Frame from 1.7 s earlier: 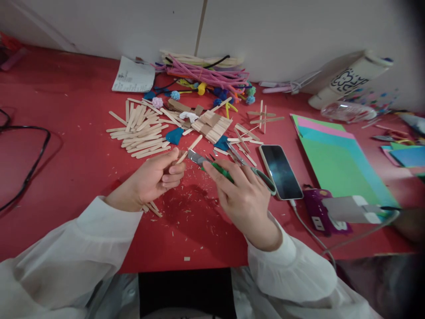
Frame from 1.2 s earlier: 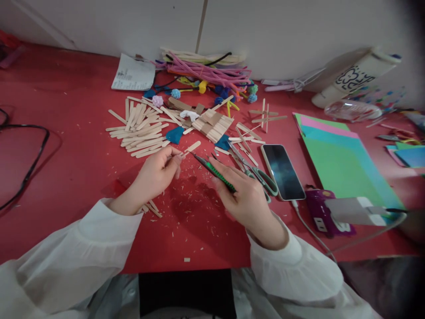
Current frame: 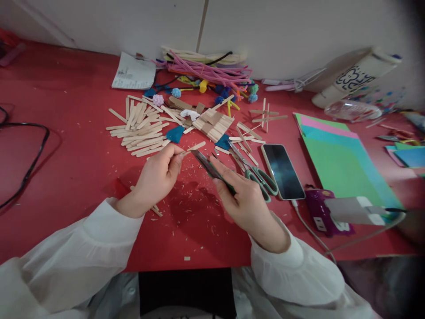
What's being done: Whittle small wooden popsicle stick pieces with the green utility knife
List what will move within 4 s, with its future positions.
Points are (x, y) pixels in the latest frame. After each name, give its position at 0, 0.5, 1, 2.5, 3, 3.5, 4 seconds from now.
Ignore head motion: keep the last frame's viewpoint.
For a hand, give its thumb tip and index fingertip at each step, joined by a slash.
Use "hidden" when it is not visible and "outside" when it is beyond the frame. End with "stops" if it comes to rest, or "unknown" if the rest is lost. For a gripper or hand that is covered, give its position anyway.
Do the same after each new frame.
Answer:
green utility knife: (215, 173) (210, 174) (214, 174) (205, 166) (211, 178) (214, 173) (204, 168)
right hand: (219, 181)/(210, 158) (213, 183)/(207, 160) (217, 181)/(208, 158) (219, 181)/(206, 162) (210, 182)/(205, 160) (219, 181)/(208, 158) (220, 186)/(207, 166)

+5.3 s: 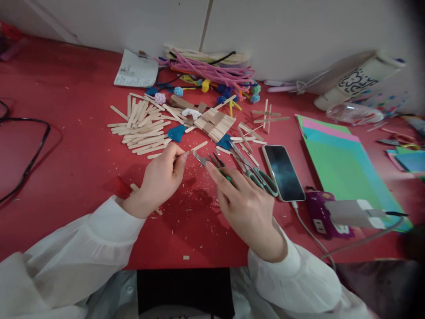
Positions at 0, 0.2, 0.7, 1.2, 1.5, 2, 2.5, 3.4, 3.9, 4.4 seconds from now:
green utility knife: (210, 167) (205, 166) (210, 175) (214, 175) (211, 179) (204, 174) (210, 179) (211, 175) (206, 177) (210, 175)
right hand: (223, 182)/(206, 164) (220, 183)/(206, 165) (212, 184)/(207, 158) (215, 183)/(208, 160) (211, 185)/(207, 160) (215, 184)/(203, 165) (212, 186)/(202, 163) (214, 185)/(205, 161) (214, 188)/(203, 164) (209, 183)/(202, 161)

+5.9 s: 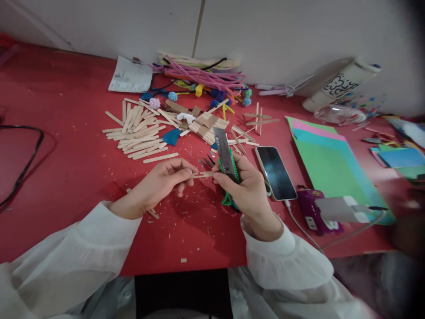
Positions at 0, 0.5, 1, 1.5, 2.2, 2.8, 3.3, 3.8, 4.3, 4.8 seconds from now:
green utility knife: (226, 163) (224, 167) (208, 174) (210, 175) (210, 184) (192, 195) stops
short notched popsicle stick: (203, 175) (201, 179) (185, 148) (188, 149) (187, 150) (173, 137) (190, 111) (161, 56) hidden hidden
grey-green handled scissors: (265, 184) (265, 184) (265, 184) (265, 184) (265, 184) (265, 184) (250, 180) (303, 122) hidden hidden
left hand: (194, 172)/(194, 176) (197, 183)/(199, 182) (180, 160)/(180, 162) (182, 161)/(183, 163) (181, 161)/(180, 162) (170, 149)/(170, 148) (190, 112)/(191, 112) unknown
right hand: (214, 174)/(217, 158) (217, 176)/(216, 165) (207, 181)/(200, 159) (212, 183)/(201, 163) (210, 187)/(200, 166) (230, 167)/(227, 155) (250, 181)/(247, 167) (281, 144)/(292, 98) unknown

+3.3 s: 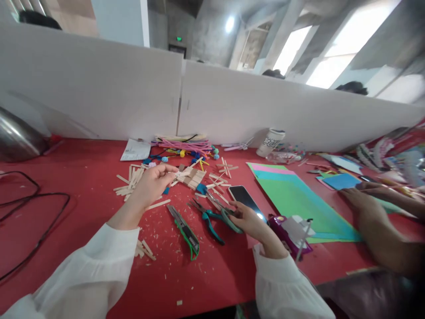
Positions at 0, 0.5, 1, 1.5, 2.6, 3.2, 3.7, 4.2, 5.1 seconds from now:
short notched popsicle stick: (177, 175) (164, 163) (150, 156) (147, 157) (168, 150) (176, 178) (183, 196) (182, 194) (188, 210)
grey-green handled scissors: (226, 214) (208, 180) (205, 163) (204, 165) (223, 164) (204, 198) (205, 206) (201, 203) (212, 205)
left hand: (176, 176)/(177, 174) (161, 158)/(163, 160) (144, 151)/(146, 151) (143, 151)/(148, 152) (158, 154)/(161, 151) (178, 178)/(172, 185) (180, 194)/(180, 191) (180, 195)/(181, 192) (182, 208)/(179, 212)
right hand: (227, 215)/(225, 205) (219, 186)/(211, 169) (223, 174)/(211, 158) (223, 175)/(209, 156) (222, 173)/(217, 162) (208, 204)/(208, 198) (205, 209)/(205, 201) (207, 206)/(206, 202) (191, 208)/(196, 215)

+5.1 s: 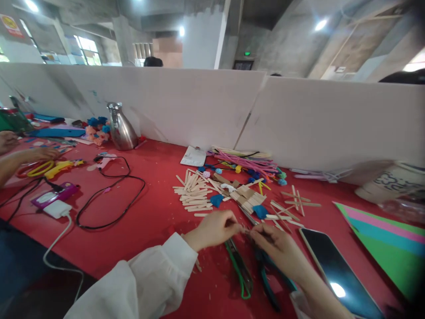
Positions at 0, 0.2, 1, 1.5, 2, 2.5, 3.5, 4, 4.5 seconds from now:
short notched popsicle stick: (245, 230) (279, 213) hidden hidden hidden hidden hidden hidden hidden
blue clay piece: (216, 201) (216, 201) (216, 201) (222, 190) (236, 214) (238, 219) (238, 232) hidden hidden
blue clay piece: (260, 212) (260, 212) (260, 212) (257, 205) (247, 217) (240, 232) (235, 238) hidden hidden
left hand: (238, 225)/(233, 228) (222, 201)/(218, 210) (218, 206)/(218, 203) (224, 205)/(224, 196) (243, 218)/(240, 212) (249, 223)/(239, 201) (251, 233)/(238, 243) unknown
right hand: (250, 229)/(253, 240) (286, 216)/(281, 225) (254, 216)/(251, 209) (263, 210)/(256, 205) (259, 215)/(258, 207) (248, 224)/(242, 218) (244, 238)/(236, 235) (266, 222)/(261, 218) (263, 241)/(264, 234)

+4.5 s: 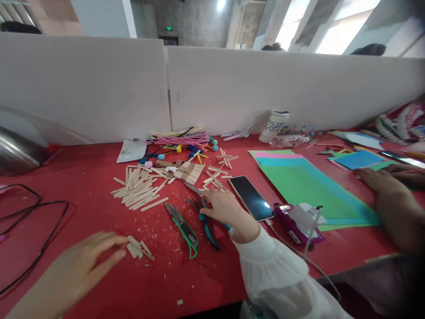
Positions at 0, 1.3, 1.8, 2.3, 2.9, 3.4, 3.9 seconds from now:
full-length popsicle stick: (154, 204) (175, 213) (175, 218) (147, 211) (148, 202) (150, 204) (166, 207)
left hand: (126, 245)/(129, 237) (170, 209)/(167, 216) (174, 214)/(170, 223) (147, 208)/(141, 217) (140, 205)/(139, 206) (143, 205)/(137, 210) (162, 210)/(161, 214)
right hand: (202, 208)/(203, 202) (183, 217)/(186, 207) (180, 215)/(179, 222) (188, 210)/(185, 211) (188, 212)/(185, 213) (196, 213)/(194, 215) (206, 218)/(208, 212)

